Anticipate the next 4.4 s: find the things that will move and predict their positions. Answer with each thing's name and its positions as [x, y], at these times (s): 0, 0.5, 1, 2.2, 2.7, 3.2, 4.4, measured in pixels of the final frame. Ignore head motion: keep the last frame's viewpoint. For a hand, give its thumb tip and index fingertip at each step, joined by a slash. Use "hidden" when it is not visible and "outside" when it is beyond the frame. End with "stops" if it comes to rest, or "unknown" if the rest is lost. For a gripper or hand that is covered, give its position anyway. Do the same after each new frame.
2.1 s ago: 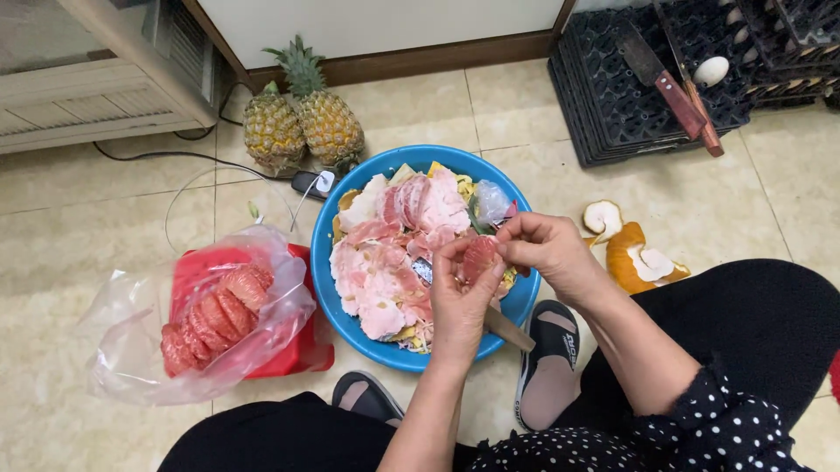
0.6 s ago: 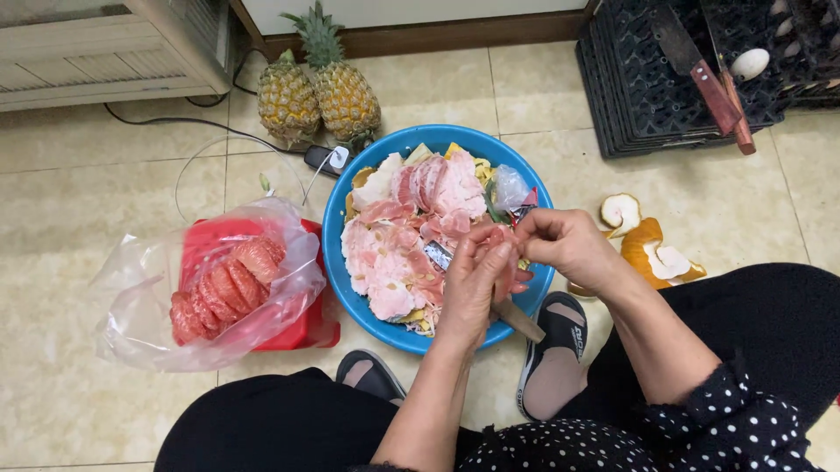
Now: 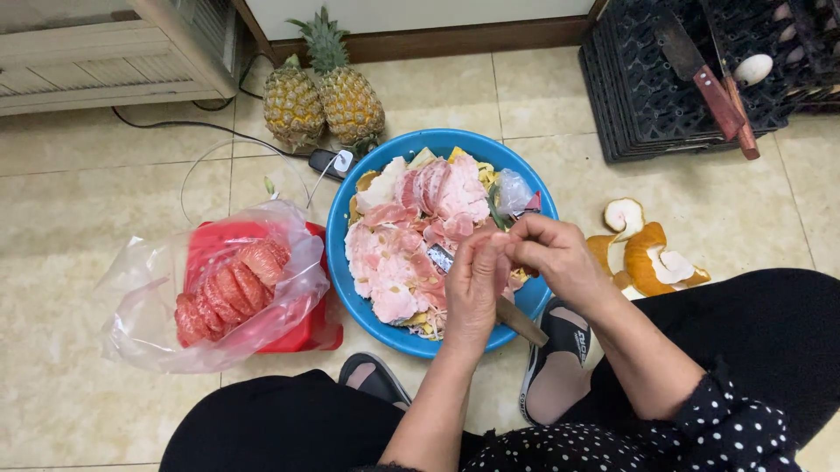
peeled red pomelo segment: [493, 254] [456, 257] [466, 258] [432, 257] [444, 262] [428, 253] [445, 249]
left hand: [496, 242]/[506, 234] [442, 232]/[445, 223] [459, 226]/[458, 223] [407, 221]/[412, 225] [418, 233]/[440, 232] [381, 234]/[413, 222] [431, 236]/[430, 226]
right hand: [510, 252]/[506, 253] [493, 263]/[496, 229] [487, 272]/[486, 259] [470, 263]/[458, 226] [453, 284]/[457, 287] [499, 279]/[483, 240] [458, 252]/[457, 242]

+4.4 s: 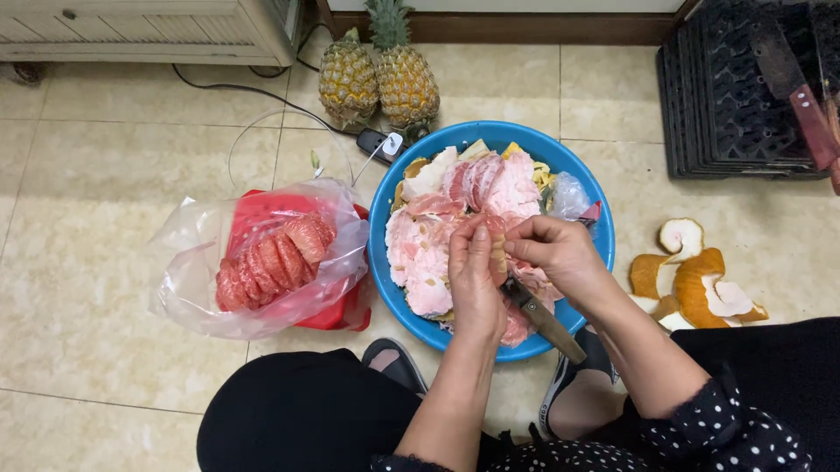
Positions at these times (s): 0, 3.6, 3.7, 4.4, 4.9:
peeled red pomelo segment: [493, 246] hidden hidden [507, 256] [512, 258]
left hand: [481, 231]/[480, 221] [493, 249]/[504, 231] [488, 255]/[496, 234] [488, 236]/[493, 222] [497, 239]/[502, 224]
right hand: [507, 251]/[507, 241] [534, 228]/[533, 220] [528, 243]/[527, 236] [524, 268]/[526, 253] [531, 263]/[532, 252]

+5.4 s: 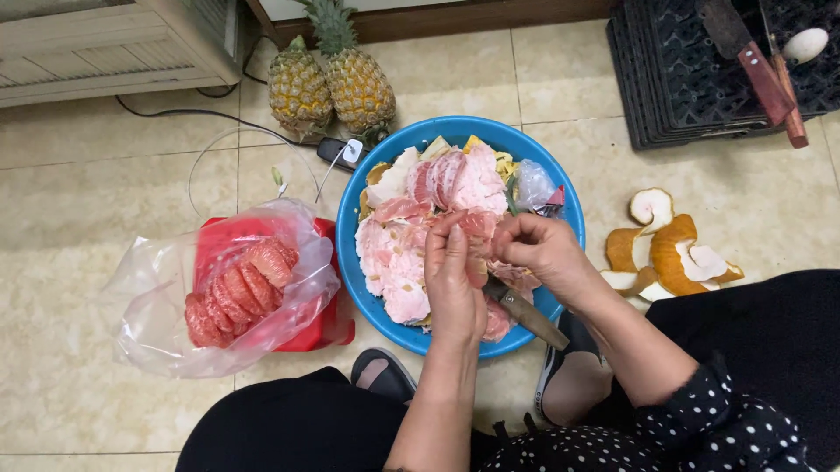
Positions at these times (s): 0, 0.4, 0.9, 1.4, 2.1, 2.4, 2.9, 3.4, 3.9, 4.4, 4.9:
peeled red pomelo segment: [475, 245] [474, 242] [475, 240] [465, 251] [463, 258] [461, 260] [457, 260] [421, 273] [224, 294] [250, 276] [250, 276]
knife with brown wooden handle: [517, 307] [517, 307] [517, 307] [517, 307] [509, 300] [534, 272] [508, 274] [497, 325] [497, 307] [497, 293] [498, 280]
left hand: [457, 230]/[462, 213] [456, 226]/[456, 212] [461, 230]/[462, 212] [436, 230]/[441, 215] [445, 231]/[452, 226] [440, 231]/[463, 208] [428, 233]/[447, 213] [382, 283]/[382, 260] [382, 307]/[392, 288] [373, 292]/[390, 284] [396, 270]/[396, 256]
right hand: [496, 254]/[495, 246] [485, 271]/[487, 262] [490, 251]/[494, 249] [504, 244]/[510, 239] [508, 321]/[497, 271] [526, 304]/[515, 246] [518, 308]/[512, 255] [440, 279]/[425, 255] [212, 297]/[215, 278] [215, 288]/[233, 246] [484, 302]/[487, 242]

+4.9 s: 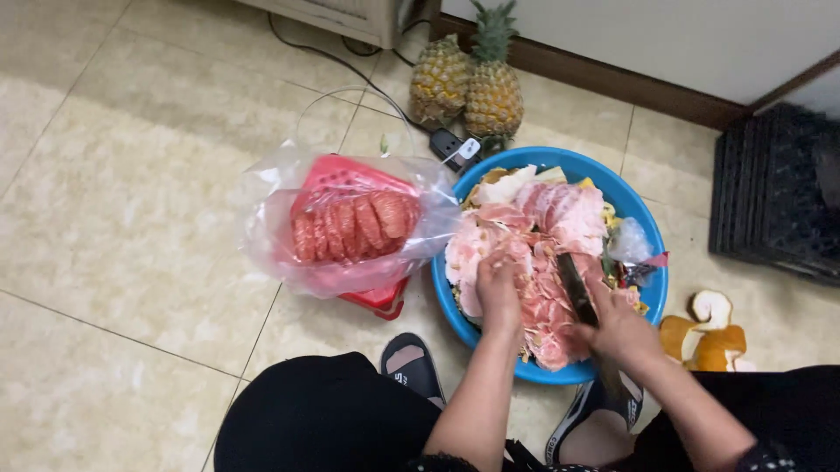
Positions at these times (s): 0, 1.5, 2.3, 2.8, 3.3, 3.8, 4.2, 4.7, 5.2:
knife with brown wooden handle: [587, 315] [605, 349] [597, 348] [593, 343] [615, 326] [603, 343] [597, 341] [586, 319] [643, 280]
pomelo segment with pale pink membrane: hidden [542, 254] [556, 275] [554, 276] [573, 302] [553, 278] [556, 280] [568, 279] [576, 302]
left hand: [506, 266]/[506, 253] [533, 228]/[539, 226] [543, 251]/[547, 244] [539, 257]/[545, 250] [570, 263]/[561, 276] [536, 264]/[542, 256] [543, 252]/[540, 264] [566, 264]/[559, 273] [577, 266]/[570, 273]
right hand: [570, 329]/[591, 276] [607, 369]/[605, 311] [600, 374]/[599, 312] [594, 371]/[601, 312] [615, 333]/[592, 299] [606, 369]/[608, 297] [593, 367]/[587, 301] [580, 342]/[574, 288] [654, 280]/[634, 243]

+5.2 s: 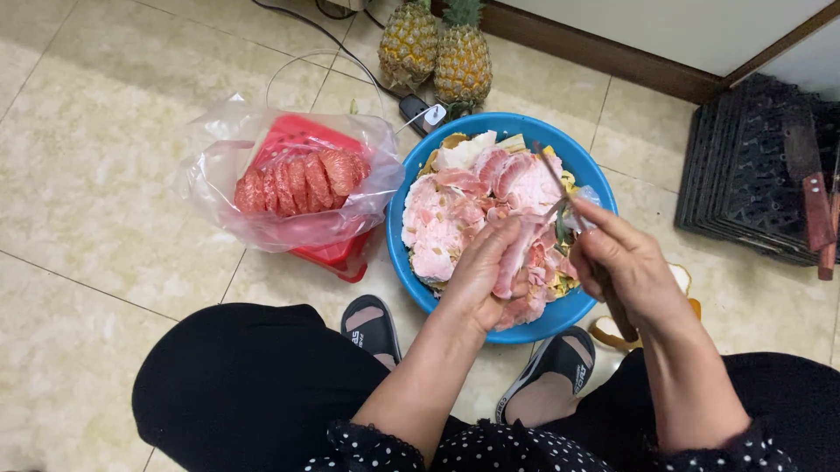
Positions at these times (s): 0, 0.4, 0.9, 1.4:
knife with brown wooden handle: [583, 236] [569, 225] [568, 258] [528, 288]
pomelo segment with pale pink membrane: [516, 256] [513, 263] [504, 239] [502, 224]
left hand: [517, 220]/[513, 228] [523, 227]/[529, 230] [494, 200]/[514, 226] [479, 209]/[503, 214]
right hand: [591, 235]/[576, 200] [576, 216]/[566, 191] [570, 269]/[574, 215] [526, 298]/[515, 247]

